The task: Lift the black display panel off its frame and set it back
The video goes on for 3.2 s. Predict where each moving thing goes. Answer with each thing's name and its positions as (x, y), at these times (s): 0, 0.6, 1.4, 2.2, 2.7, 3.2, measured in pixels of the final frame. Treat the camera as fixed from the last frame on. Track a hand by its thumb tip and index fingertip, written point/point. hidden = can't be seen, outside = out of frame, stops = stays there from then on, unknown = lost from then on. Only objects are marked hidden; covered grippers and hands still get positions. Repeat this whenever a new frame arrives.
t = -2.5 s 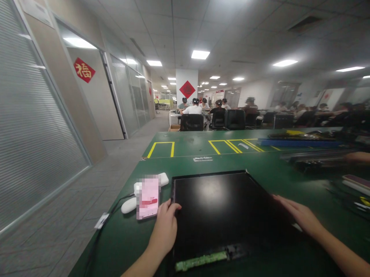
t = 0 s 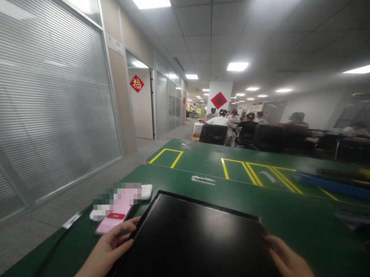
black display panel: (197, 245) (201, 256) (199, 260) (196, 256) (195, 248) (195, 249)
left hand: (134, 236)/(134, 230) (148, 224)/(152, 216) (144, 237)/(149, 217) (144, 242)/(149, 217) (142, 237)/(150, 209) (137, 238)/(147, 203)
right hand: (270, 248)/(264, 240) (276, 258)/(269, 236) (277, 270)/(267, 244) (276, 265)/(266, 241) (273, 262)/(263, 242) (271, 252)/(267, 249)

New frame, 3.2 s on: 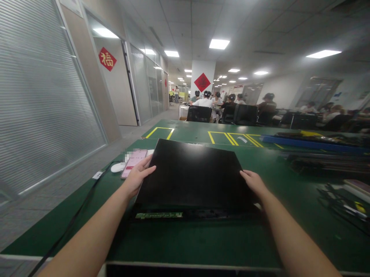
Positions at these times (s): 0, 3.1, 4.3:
black display panel: (195, 174) hidden (263, 164)
left hand: (158, 167)/(157, 153) (156, 176)/(160, 174) (154, 177)/(161, 169)

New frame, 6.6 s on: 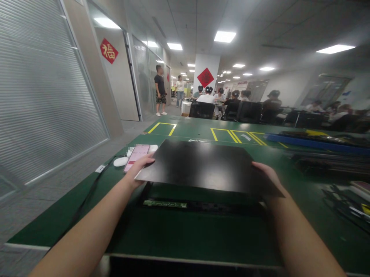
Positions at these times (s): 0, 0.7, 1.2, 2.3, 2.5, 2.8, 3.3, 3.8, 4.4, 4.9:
black display panel: (205, 165) (195, 166) (196, 168) (199, 172) (199, 172) (199, 172) (199, 172) (199, 172) (199, 172) (201, 176)
left hand: (155, 161)/(163, 152) (153, 159)/(158, 149) (158, 161)/(160, 153) (163, 166)/(164, 160) (163, 167)/(165, 161) (163, 167)/(165, 160) (164, 167)/(166, 161) (164, 167)/(166, 160) (165, 165)/(165, 159) (164, 169)/(163, 165)
right hand: (251, 166)/(249, 165) (246, 168)/(245, 165) (248, 167)/(247, 165) (249, 170)/(248, 168) (249, 171)/(248, 169) (249, 172)/(247, 170) stops

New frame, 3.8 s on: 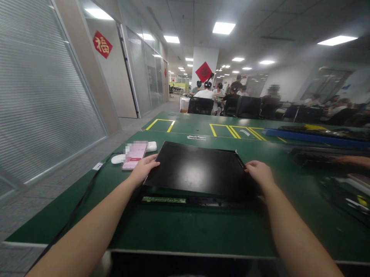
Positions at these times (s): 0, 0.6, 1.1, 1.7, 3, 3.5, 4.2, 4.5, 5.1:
left hand: (163, 163)/(165, 157) (163, 162)/(164, 155) (163, 166)/(162, 161) (162, 168)/(160, 164) (163, 169)/(160, 165) (165, 174)/(166, 163) (159, 195)/(173, 171) (155, 196)/(172, 171) (156, 197)/(173, 171)
right hand: (248, 167)/(245, 167) (248, 167)/(246, 167) (249, 168)/(246, 167) (248, 166)/(245, 166) (248, 167)/(246, 167) (248, 166)/(245, 164) (238, 171)/(233, 168) stops

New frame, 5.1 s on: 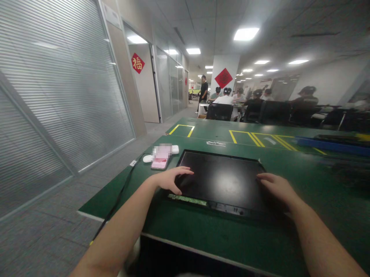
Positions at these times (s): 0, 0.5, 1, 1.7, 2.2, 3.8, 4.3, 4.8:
black display panel: (220, 179) (218, 179) (218, 179) (217, 176) (218, 176) (228, 165) (264, 166) (302, 167)
left hand: (178, 196)/(193, 174) (183, 173)/(186, 165) (178, 169)/(183, 166) (180, 164)/(180, 158) (184, 169)/(182, 159) (176, 153)/(180, 148) (181, 171)/(182, 163) (179, 172)/(184, 166)
right hand: (262, 180)/(257, 178) (262, 180)/(256, 177) (271, 180)/(269, 176) (269, 181)/(268, 177) (268, 181)/(268, 178) (286, 166)/(273, 164) unknown

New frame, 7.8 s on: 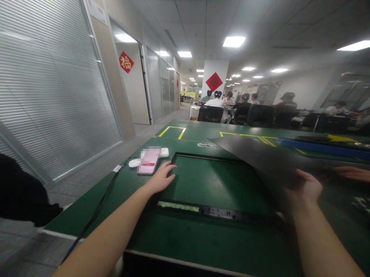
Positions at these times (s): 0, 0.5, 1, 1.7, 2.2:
black display panel: hidden (237, 166) (222, 158) (220, 169) (218, 172)
left hand: (174, 175)/(177, 168) (172, 161)/(174, 159) (172, 165)/(171, 152) (177, 176)/(174, 166) (179, 177)/(177, 161)

